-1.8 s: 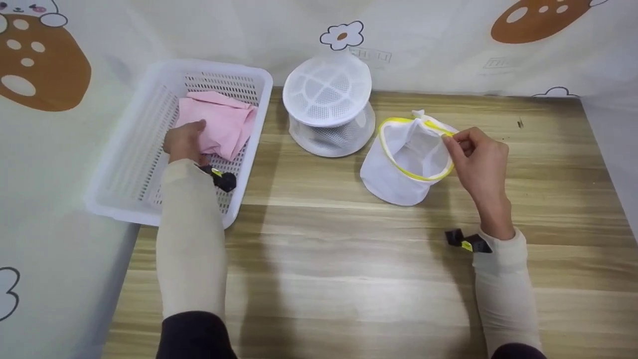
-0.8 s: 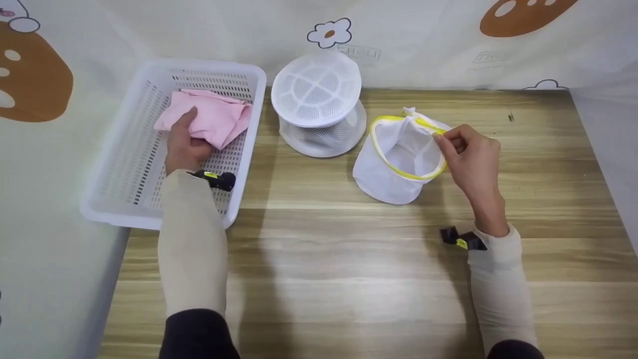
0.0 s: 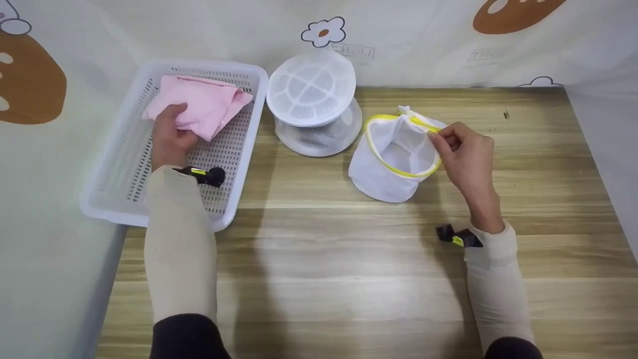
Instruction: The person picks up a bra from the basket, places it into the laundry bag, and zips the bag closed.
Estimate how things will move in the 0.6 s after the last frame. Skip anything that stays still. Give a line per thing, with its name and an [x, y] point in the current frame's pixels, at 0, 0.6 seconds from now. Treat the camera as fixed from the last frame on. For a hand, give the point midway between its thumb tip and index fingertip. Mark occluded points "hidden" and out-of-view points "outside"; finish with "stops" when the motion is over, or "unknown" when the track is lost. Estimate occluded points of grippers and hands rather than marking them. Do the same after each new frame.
pink bra: [193, 95] [187, 76]

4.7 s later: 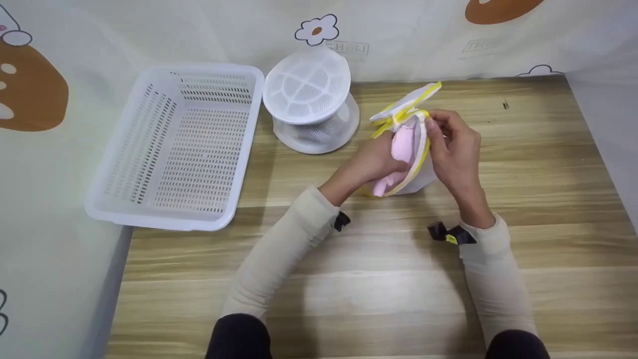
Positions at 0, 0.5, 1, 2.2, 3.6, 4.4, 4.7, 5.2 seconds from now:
white mesh laundry bag with yellow zipper: [412, 160] [403, 158] [397, 155] stops
left hand: [398, 156] [357, 144] [356, 143] [342, 136] [344, 143] stops
right hand: [423, 121] [432, 117] [446, 118] [446, 126] [431, 126] [448, 114] [454, 111] [463, 106]

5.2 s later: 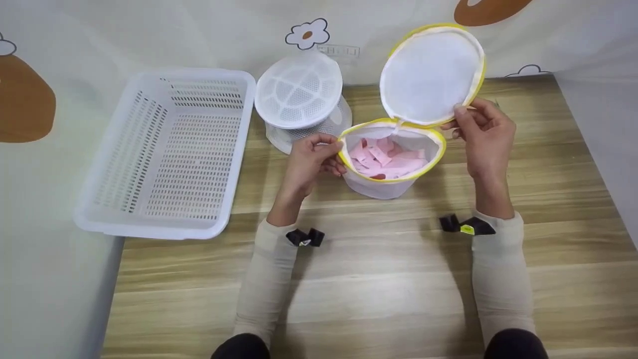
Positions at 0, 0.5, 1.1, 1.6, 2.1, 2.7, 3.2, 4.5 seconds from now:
white mesh laundry bag with yellow zipper: [389, 159] [388, 158] [387, 156] [384, 155] [384, 154] [386, 154] [393, 158] [394, 176]
left hand: [337, 147] [337, 146] [339, 147] [337, 147] [337, 146] [343, 146] [357, 159] [360, 146]
right hand: [455, 107] [452, 110] [441, 119] [424, 135] [423, 140] [424, 147] [427, 126] [400, 144]

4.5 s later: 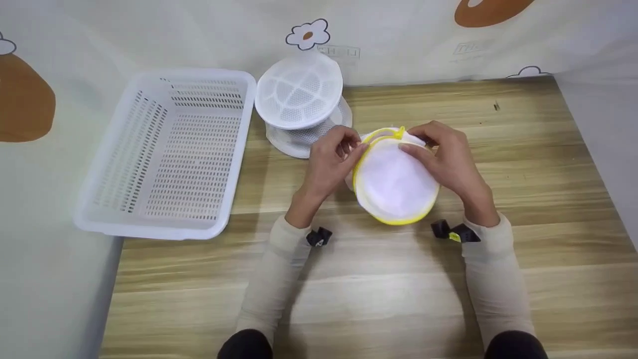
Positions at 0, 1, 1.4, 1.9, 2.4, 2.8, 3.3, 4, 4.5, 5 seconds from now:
white mesh laundry bag with yellow zipper: [394, 177] [395, 191] [397, 193] [399, 195] [398, 195] [403, 197] [405, 195] [406, 195] [402, 203] [402, 202]
left hand: [360, 147] [380, 150] [375, 155] [379, 158] [376, 155] [378, 159] [377, 153] [382, 151] [385, 157] [384, 157]
right hand: [400, 145] [388, 154] [389, 158] [391, 159] [393, 159] [396, 159] [400, 154] [394, 154] [394, 164] [397, 162]

